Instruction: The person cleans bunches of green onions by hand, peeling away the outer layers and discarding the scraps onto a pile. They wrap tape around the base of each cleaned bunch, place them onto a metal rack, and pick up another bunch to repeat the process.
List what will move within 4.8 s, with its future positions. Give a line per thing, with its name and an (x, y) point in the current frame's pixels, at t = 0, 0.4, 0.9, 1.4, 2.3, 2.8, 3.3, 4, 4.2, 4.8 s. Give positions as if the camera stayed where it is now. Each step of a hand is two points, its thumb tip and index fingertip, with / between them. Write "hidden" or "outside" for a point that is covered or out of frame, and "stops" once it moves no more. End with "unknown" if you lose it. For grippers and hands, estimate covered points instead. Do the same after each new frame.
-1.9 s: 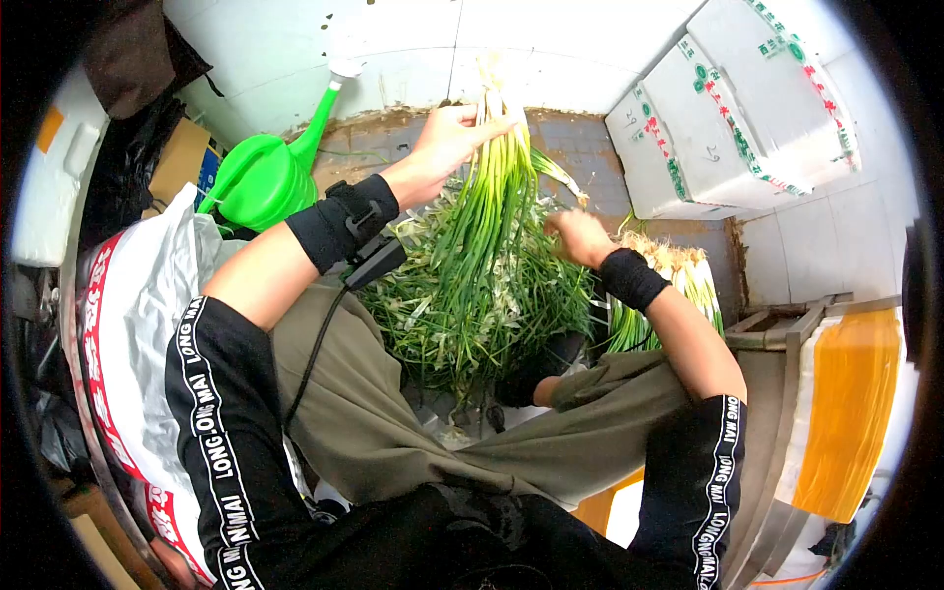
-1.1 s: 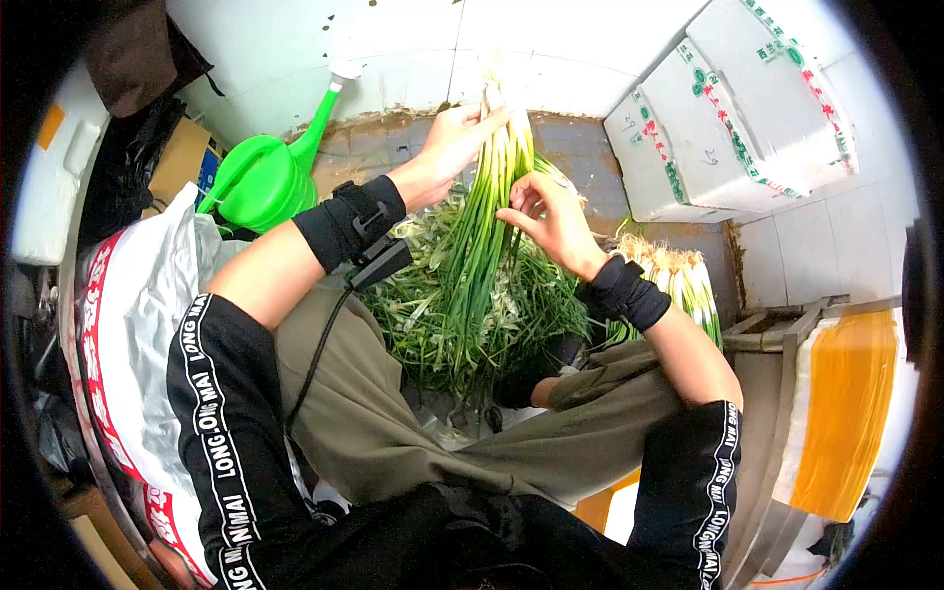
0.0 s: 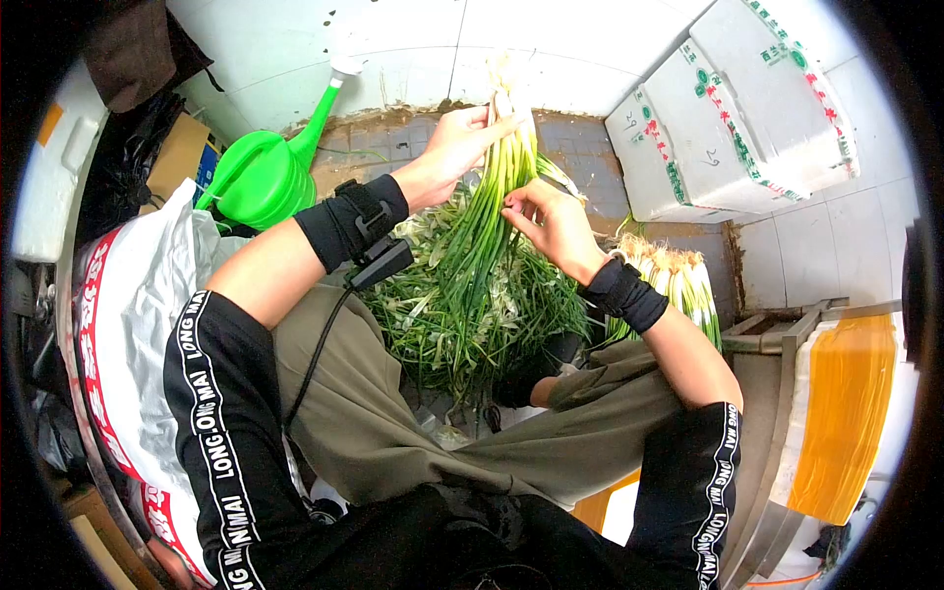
bunch of green onions: (497, 177) (493, 175) (467, 170) (476, 173) (494, 162) (514, 175) (511, 178) (516, 171) (515, 165) (520, 174)
left hand: (516, 113)/(521, 119) (510, 113)/(514, 116) (480, 104)/(483, 112) (484, 105)/(490, 108) (497, 90)/(517, 99) (532, 125)/(521, 108) (526, 113)/(529, 112) (515, 124)/(521, 109) (518, 129)/(526, 111) (524, 137)/(529, 108)
right hand: (512, 208)/(516, 200) (514, 214)/(523, 214) (543, 261)/(544, 240) (543, 233)/(558, 234) (521, 183)/(523, 153) (523, 177)/(524, 161) (543, 172)/(538, 155) (555, 165)/(553, 150) (554, 166)/(566, 132) (532, 170)/(540, 149)

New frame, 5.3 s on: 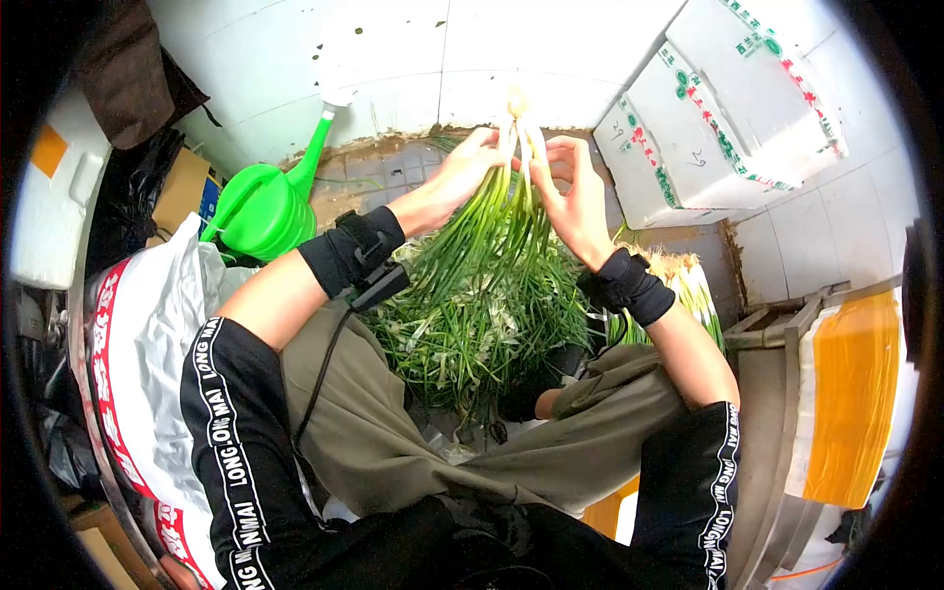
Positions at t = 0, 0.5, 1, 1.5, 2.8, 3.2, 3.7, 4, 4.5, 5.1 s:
bunch of green onions: (501, 204) (505, 213) (500, 219) (495, 215) (494, 225) (497, 228) (499, 229) (498, 225) (497, 228) (480, 220)
left hand: (511, 150)/(515, 137) (534, 178)/(532, 155) (517, 179)/(520, 162) (515, 175)/(515, 156) (516, 203)/(524, 183) (528, 202)/(531, 192) (533, 194)/(534, 185) (530, 191)/(532, 180) (544, 191)/(535, 178) (517, 193)/(511, 181)
right hand: (535, 159)/(550, 144) (531, 166)/(545, 146) (529, 166)/(534, 153) (526, 162)/(532, 152) (543, 189)/(531, 172) (534, 174)/(536, 162) (530, 148)/(532, 144) (528, 146)/(530, 145) (541, 138)/(541, 134) (555, 198)/(558, 198)

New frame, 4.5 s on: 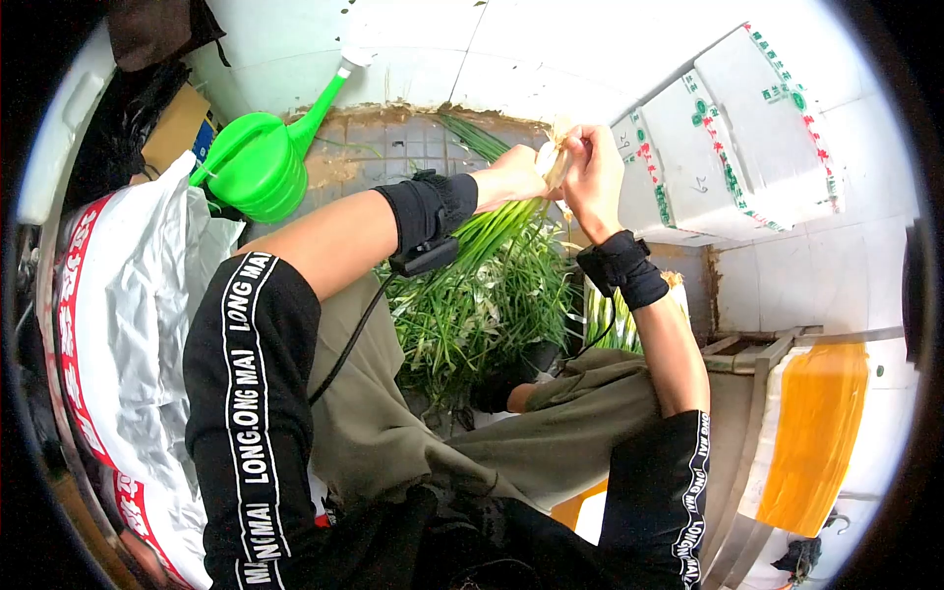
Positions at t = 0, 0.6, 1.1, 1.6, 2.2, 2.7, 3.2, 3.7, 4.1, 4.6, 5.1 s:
bunch of green onions: (510, 217) (492, 206) (500, 212) (494, 221) (501, 204) (517, 211) (530, 205) (531, 210) (534, 208) (521, 199) (529, 197)
left hand: (563, 190)/(555, 174) (535, 186)/(530, 173) (538, 195)/(538, 178) (535, 214)/(531, 198) (533, 195)/(539, 175) (539, 201)/(558, 169) (553, 189)/(564, 174) (554, 195)/(557, 159) (556, 184)/(565, 143) (569, 180)/(567, 144) (564, 163)/(564, 161)
right hand: (573, 138)/(575, 134) (569, 198)/(571, 198) (556, 192)/(548, 173) (587, 116)/(587, 116) (548, 252)/(553, 235) (550, 172)/(552, 158) (573, 159)/(562, 142) (564, 156)/(571, 140) (573, 154)/(576, 137) (564, 157)/(567, 152) (576, 159)/(576, 153)

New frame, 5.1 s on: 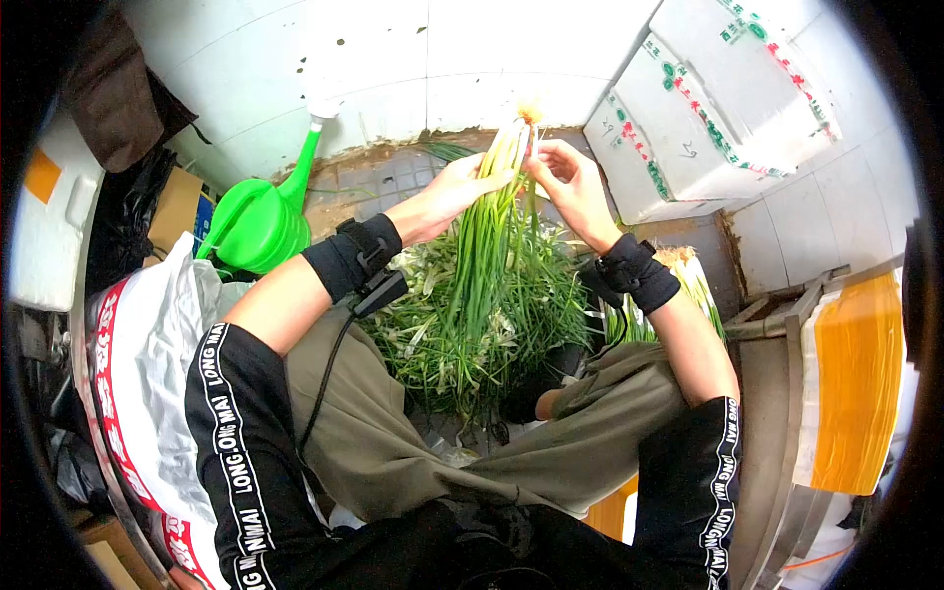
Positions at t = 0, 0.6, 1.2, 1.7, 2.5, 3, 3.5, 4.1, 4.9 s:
left hand: (515, 168)/(521, 165) (512, 175)/(511, 167) (500, 155)/(508, 152) (494, 146)/(500, 138) (487, 141)/(500, 140) (519, 191)/(519, 166) (512, 186)/(512, 182) (517, 192)/(504, 187) (519, 194)/(512, 191)
right hand: (529, 160)/(530, 154) (534, 159)/(541, 147) (528, 165)/(532, 137) (494, 206)/(505, 191) (527, 180)/(534, 167) (530, 164)/(544, 149) (522, 169)/(531, 153) (516, 158)/(529, 155) (523, 159)/(531, 148)

